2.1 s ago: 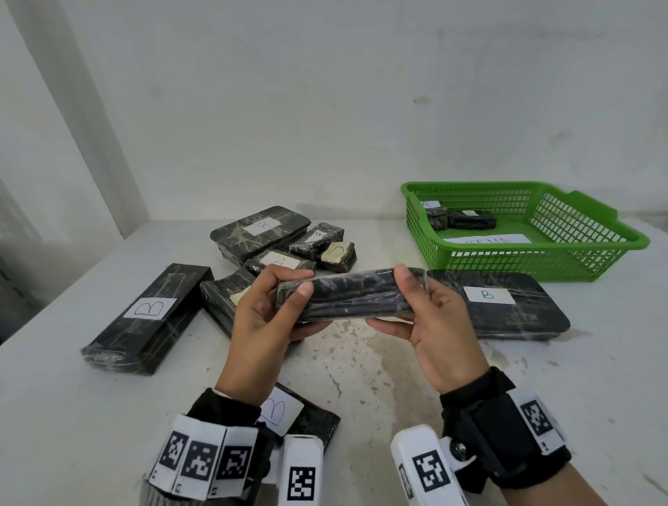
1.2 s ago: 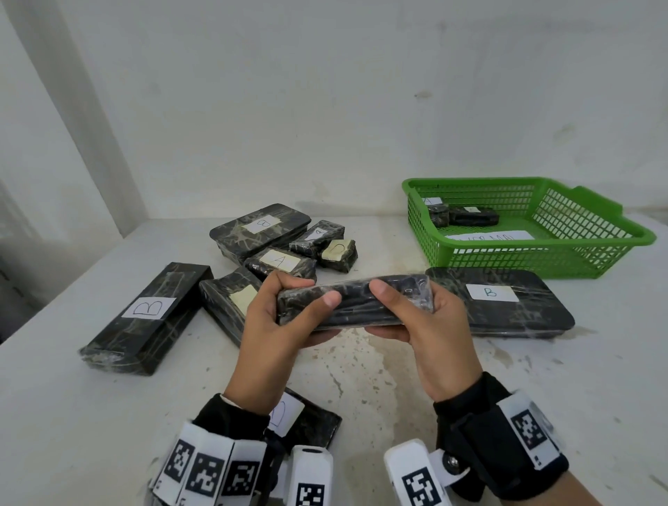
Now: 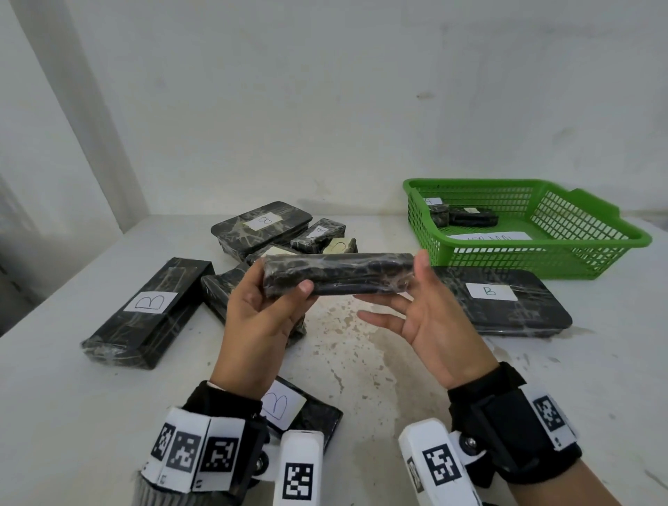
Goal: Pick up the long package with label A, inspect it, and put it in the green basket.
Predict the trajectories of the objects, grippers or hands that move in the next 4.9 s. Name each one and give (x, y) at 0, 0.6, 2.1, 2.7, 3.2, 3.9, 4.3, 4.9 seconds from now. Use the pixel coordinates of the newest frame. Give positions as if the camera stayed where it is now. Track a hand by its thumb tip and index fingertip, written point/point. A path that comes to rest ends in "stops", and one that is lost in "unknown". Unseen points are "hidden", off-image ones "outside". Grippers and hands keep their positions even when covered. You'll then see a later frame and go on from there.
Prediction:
long black wrapped package with yellow label A: (339, 274) (346, 280) (353, 290) (351, 282) (343, 281) (355, 280) (354, 289) (353, 293)
left hand: (313, 286)/(302, 262) (315, 272)/(302, 277) (336, 297)/(298, 287) (309, 271)/(299, 259) (283, 263)/(301, 262) (345, 301)/(352, 261) (348, 298)/(346, 287) (349, 308)/(348, 295)
right hand: (421, 256)/(374, 258) (421, 260)/(400, 274) (367, 289)/(391, 293) (374, 301)/(401, 290) (426, 255)/(376, 253) (387, 282)/(362, 262) (375, 288)/(361, 280) (373, 294)/(359, 286)

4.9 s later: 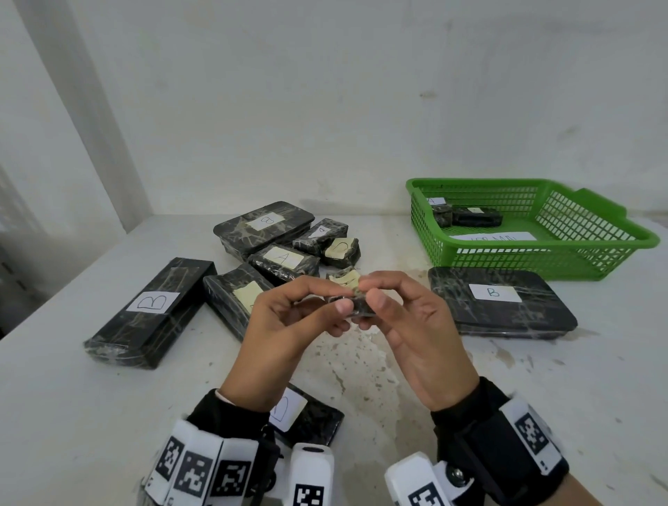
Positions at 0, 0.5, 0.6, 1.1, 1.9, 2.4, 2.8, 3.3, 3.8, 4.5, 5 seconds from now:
long black wrapped package with yellow label A: (355, 294) (336, 282) (334, 276) (368, 269) (355, 291) (358, 302) (359, 299) (358, 307) (340, 281) (437, 231) (485, 187)
left hand: (351, 309)/(350, 297) (345, 303)/(325, 267) (337, 306)/(318, 262) (361, 306)/(347, 251) (349, 305)/(357, 279) (340, 295)/(352, 287) (322, 285)/(356, 285) (348, 305)/(354, 292) (273, 266)/(297, 266) (373, 239)/(396, 242) (420, 279)/(432, 286)
right hand: (375, 296)/(361, 288) (348, 325)/(371, 269) (354, 301)/(371, 264) (371, 298)/(375, 268) (375, 288)/(359, 272) (370, 291)/(361, 287) (364, 304)/(362, 287) (362, 293)/(360, 287) (386, 292)/(388, 262) (494, 220)/(492, 214) (523, 179)/(520, 183)

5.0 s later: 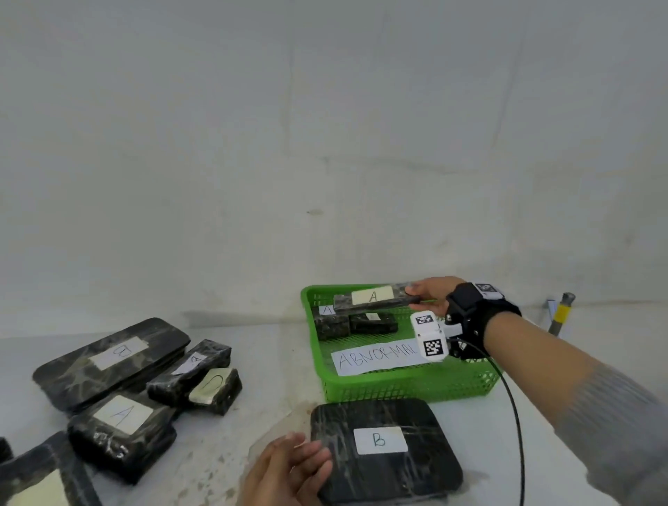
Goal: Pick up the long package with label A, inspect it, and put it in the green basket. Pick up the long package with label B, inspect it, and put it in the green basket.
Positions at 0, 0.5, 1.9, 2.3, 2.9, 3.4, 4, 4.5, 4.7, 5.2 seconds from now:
long black wrapped package with yellow label A: (376, 297) (362, 336) (357, 351) stops
long black wrapped package with yellow label B: (42, 482) (42, 482) (42, 482) (75, 498) (99, 441) (199, 427) (186, 470) (191, 490) (192, 489) (191, 498)
left hand: (297, 432)/(308, 442) (291, 443)/(300, 454) outside outside outside (76, 482)/(104, 454) (51, 488)/(105, 442) (84, 488)/(124, 451) (79, 497)/(121, 469) (94, 502)/(128, 471)
right hand: (407, 293)/(405, 296) (382, 316)/(400, 329) (264, 410)/(268, 412) outside outside (176, 478)/(195, 446) (207, 487)/(231, 410) (236, 459)/(240, 490) (218, 469)/(240, 484) (196, 490)/(246, 495)

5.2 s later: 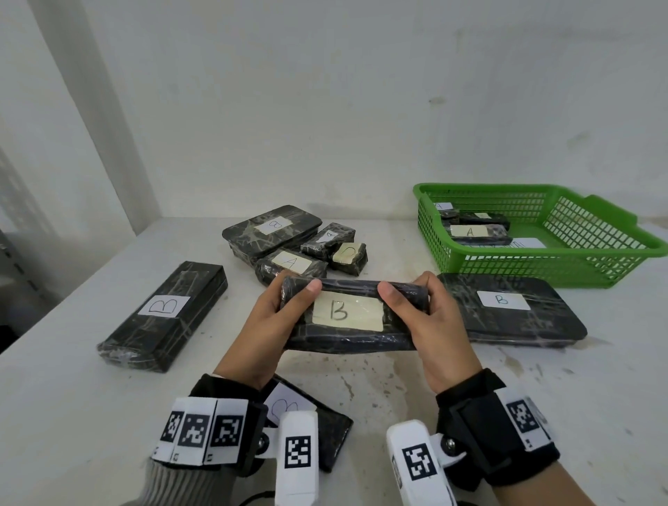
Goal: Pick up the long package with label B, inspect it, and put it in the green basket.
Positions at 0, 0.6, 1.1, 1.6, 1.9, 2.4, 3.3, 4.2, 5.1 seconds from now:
long black wrapped package with yellow label B: (353, 315) (354, 316) (352, 289) (347, 282) (345, 284) (344, 292) (338, 290) (351, 295) (341, 284)
left hand: (321, 281)/(323, 280) (322, 293)/(319, 290) (315, 296)/(300, 257) (312, 292)/(292, 248) (321, 293)/(294, 250) (323, 290)/(295, 256) (303, 281)/(292, 258) (319, 283)/(300, 250) (275, 258)/(299, 250)
right hand: (385, 286)/(408, 305) (385, 288)/(398, 297) (398, 281)/(410, 254) (393, 289)/(404, 244) (380, 301)/(404, 244) (368, 302)/(400, 243) (386, 280)/(390, 256) (388, 291)/(405, 262) (398, 273)/(379, 268)

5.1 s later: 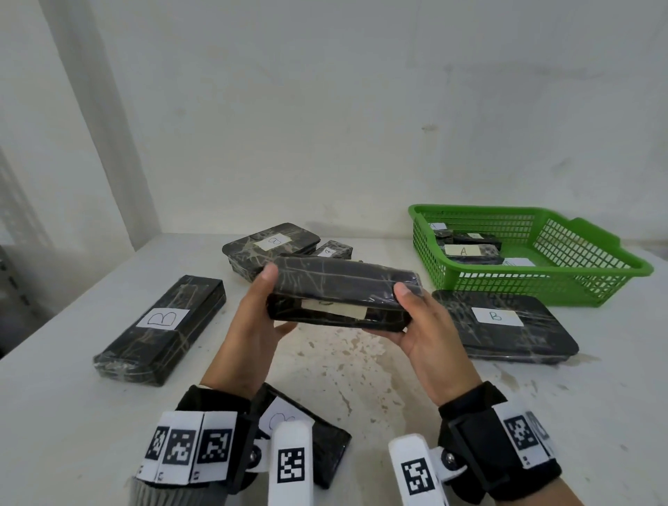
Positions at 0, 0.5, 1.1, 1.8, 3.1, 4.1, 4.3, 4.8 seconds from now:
long black wrapped package with yellow label B: (342, 294) (344, 297) (347, 309) (346, 307) (350, 307) (333, 291) (333, 285) (340, 290)
left hand: (279, 269)/(300, 264) (294, 268)/(307, 264) (315, 292)/(310, 285) (332, 299)/(313, 282) (325, 298)/(318, 283) (277, 280)/(279, 259) (291, 289)/(280, 256) (297, 286)/(297, 260)
right hand: (396, 287)/(377, 282) (411, 281)/(376, 283) (399, 287)/(375, 289) (373, 304)/(377, 288) (383, 293)/(377, 292) (379, 301)/(375, 269) (397, 284)/(399, 249) (398, 291)/(408, 250)

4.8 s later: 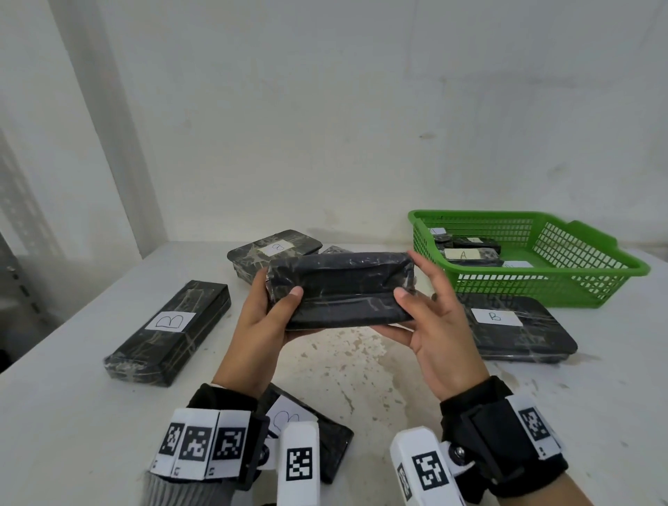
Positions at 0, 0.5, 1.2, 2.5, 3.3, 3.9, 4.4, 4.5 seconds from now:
long black wrapped package with yellow label B: (340, 290) (347, 299) (349, 314) (352, 315) (349, 308) (352, 290) (356, 303) (352, 305)
left hand: (300, 286)/(299, 262) (297, 274)/(307, 266) (300, 280)/(312, 280) (321, 300)/(318, 287) (313, 304)/(299, 264) (292, 264)/(288, 257) (309, 278)/(313, 270) (304, 282)/(306, 270)
right hand: (397, 290)/(405, 251) (398, 291)/(408, 263) (393, 284)/(385, 288) (373, 307)/(394, 294) (372, 309)/(397, 257) (404, 282)/(393, 270) (415, 277)/(393, 286) (412, 275)/(387, 286)

